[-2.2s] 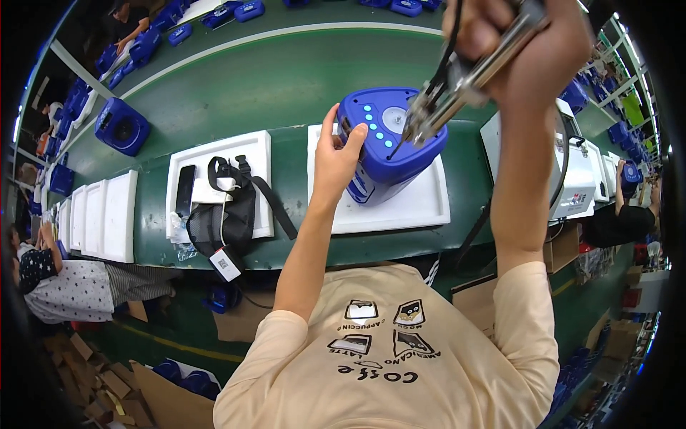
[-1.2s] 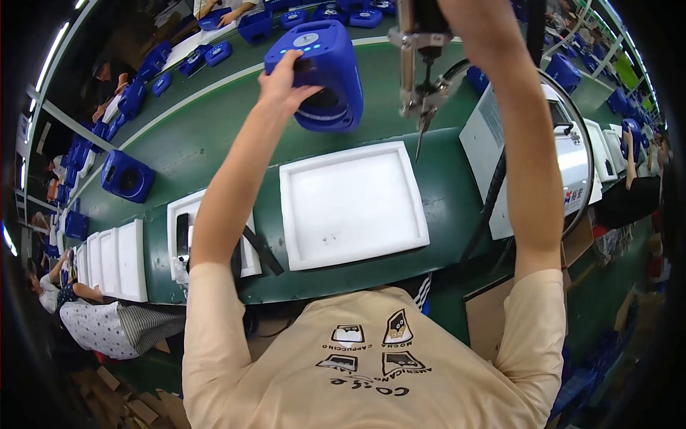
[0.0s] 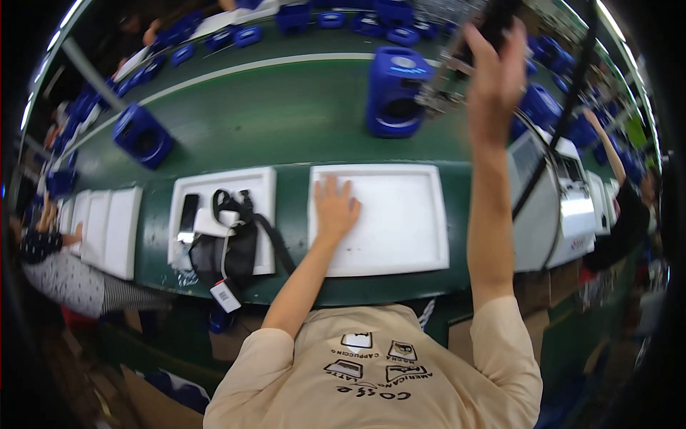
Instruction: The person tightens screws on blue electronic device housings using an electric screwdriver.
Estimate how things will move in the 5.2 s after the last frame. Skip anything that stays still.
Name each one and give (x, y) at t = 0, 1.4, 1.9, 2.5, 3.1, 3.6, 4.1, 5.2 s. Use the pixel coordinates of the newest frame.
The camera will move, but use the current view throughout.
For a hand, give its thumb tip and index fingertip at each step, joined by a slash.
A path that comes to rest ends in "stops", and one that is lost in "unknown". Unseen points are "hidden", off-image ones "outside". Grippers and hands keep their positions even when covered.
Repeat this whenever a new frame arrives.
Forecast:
electric screwdriver: (472, 51) (468, 45) (468, 45) (468, 45) (460, 52) (518, 82) (500, 107) (468, 142)
blue speaker housing: (143, 136) (143, 136) (161, 127) (173, 125) (289, 158) (408, 217) stops
left hand: (355, 199)/(347, 181) (180, 132)/(152, 136) (141, 120)/(137, 151) (158, 117)/(147, 141) (235, 155)/(247, 148) (375, 199)/(358, 161) (378, 198)/(360, 167) (378, 202)/(360, 169)
right hand: (460, 34)/(495, 6) (386, 288)/(385, 272) (387, 293)/(387, 279) (385, 292)/(384, 277) (468, 12)/(479, 7) (562, 12)/(558, 16) unknown

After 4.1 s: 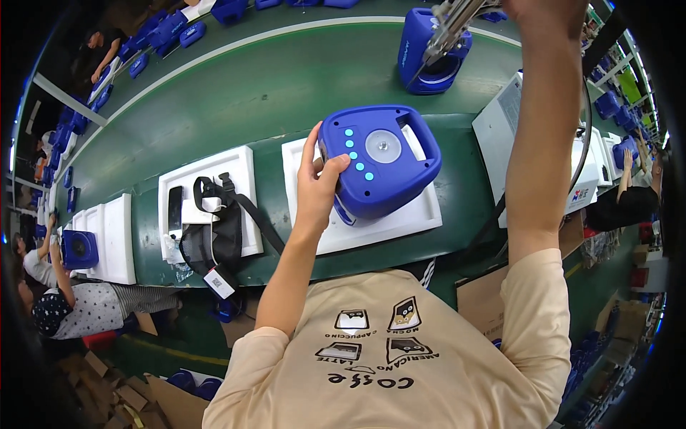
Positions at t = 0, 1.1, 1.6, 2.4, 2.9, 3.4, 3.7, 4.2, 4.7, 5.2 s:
electric screwdriver: (459, 16) (428, 70) (484, 77) (574, 105) (548, 83) (582, 111) (547, 88) (566, 101) stops
left hand: (344, 156)/(323, 126) (344, 160)/(323, 127) (341, 149)/(325, 121) (343, 158)/(324, 126) (350, 152)/(346, 115) (256, 131)/(254, 128) (284, 159)/(281, 149) (365, 141)/(368, 136) (277, 161)/(274, 157) (365, 141)/(375, 134)

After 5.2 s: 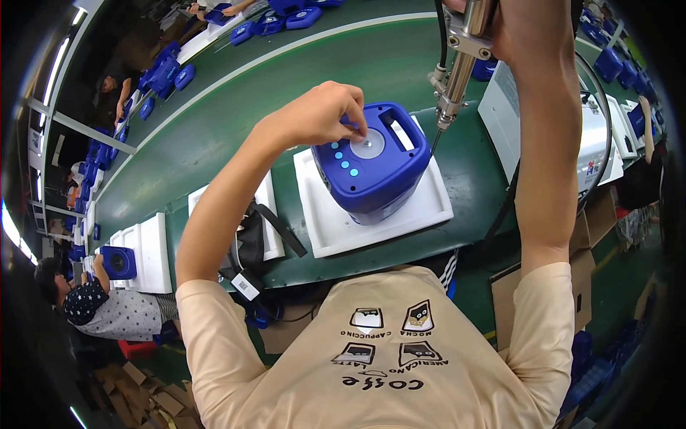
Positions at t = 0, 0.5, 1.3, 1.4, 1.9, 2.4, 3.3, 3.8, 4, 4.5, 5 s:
electric screwdriver: (469, 41) (481, 39) (477, 44) (477, 44) (477, 45) (479, 47) (458, 36) (449, 42) (448, 49) (457, 44) (304, 11)
left hand: (356, 139)/(366, 131) (332, 132)/(332, 132) (356, 160)/(359, 153) (354, 154)/(357, 145) (363, 163)/(363, 155) (372, 155)/(365, 148) (275, 239)/(268, 229) (330, 150)/(315, 131) (329, 151)/(319, 133) (327, 151)/(317, 133) (337, 149)/(320, 134)

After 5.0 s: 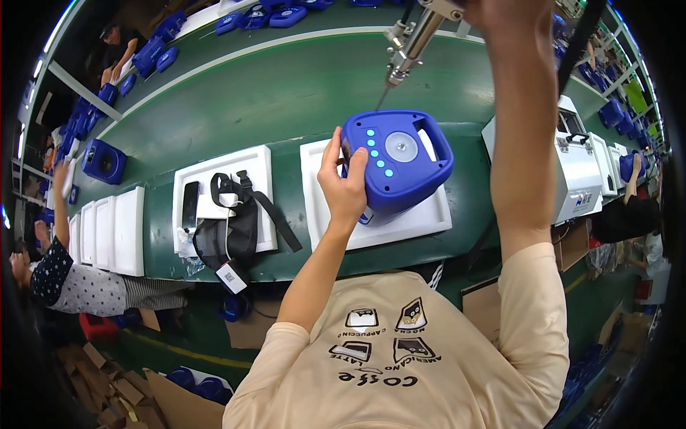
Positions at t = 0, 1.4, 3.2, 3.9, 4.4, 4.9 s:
electric screwdriver: (434, 16) (481, 94) (501, 54) (516, 68) (527, 78) (478, 33)
blue speaker housing: (396, 164) (383, 173) (426, 173) (476, 142) (378, 44) (334, 42)
left hand: (359, 149)/(338, 131) (361, 145)/(341, 128) (334, 148)/(326, 130) (346, 160)/(323, 132) (326, 27)/(317, 36) (336, 34)/(313, 49)

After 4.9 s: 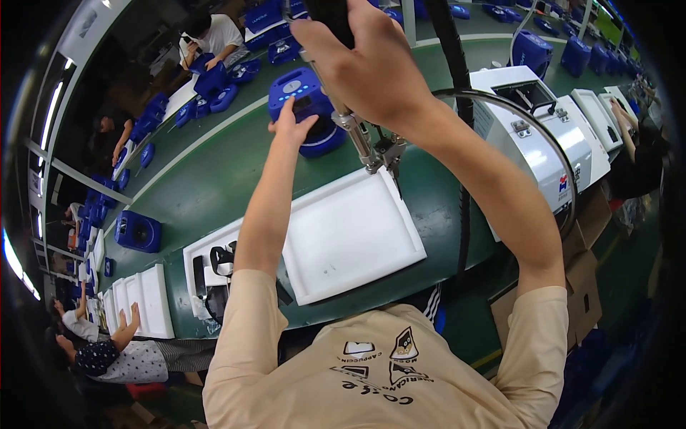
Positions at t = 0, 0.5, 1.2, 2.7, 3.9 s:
electric screwdriver: (345, 91) (345, 81) (335, 56) stops
blue speaker housing: (307, 112) (416, 102) stops
left hand: (319, 99)/(308, 114) (328, 226)/(315, 208) (332, 226)/(319, 210) (327, 228)/(316, 212) (263, 195)/(256, 188)
right hand: (340, 33)/(353, 40) (332, 34)/(341, 33) (372, 241)/(372, 236) unknown

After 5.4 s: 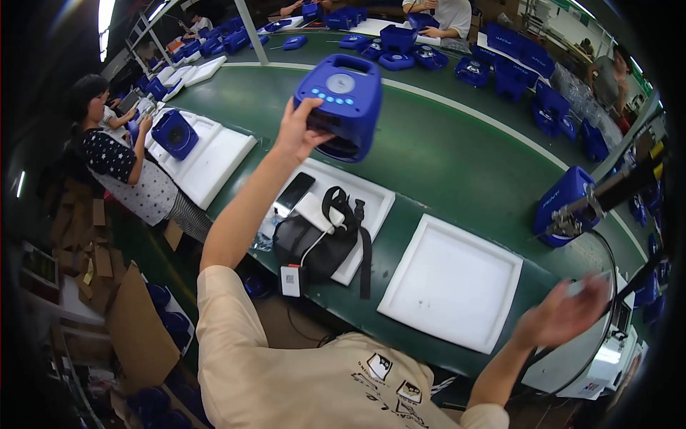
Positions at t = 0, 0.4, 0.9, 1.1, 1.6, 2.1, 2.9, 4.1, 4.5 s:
electric screwdriver: (616, 191) (608, 167) (634, 212) (649, 230) (643, 242) (623, 235) (600, 216) (624, 285) (616, 279)
blue speaker housing: (339, 105) (435, 229) (488, 278) (490, 280) (491, 279) (490, 278) (491, 278) (486, 274) (487, 274)
left hand: (320, 99)/(311, 93) (402, 234)/(392, 186) (481, 267)/(474, 231) (486, 270)/(475, 233) (483, 266)/(476, 234) (480, 261)/(476, 234) (479, 262)/(475, 233) (477, 255)/(474, 230) (477, 256)/(473, 230)
right hand: (565, 283)/(601, 282) (630, 127)/(627, 132) unknown

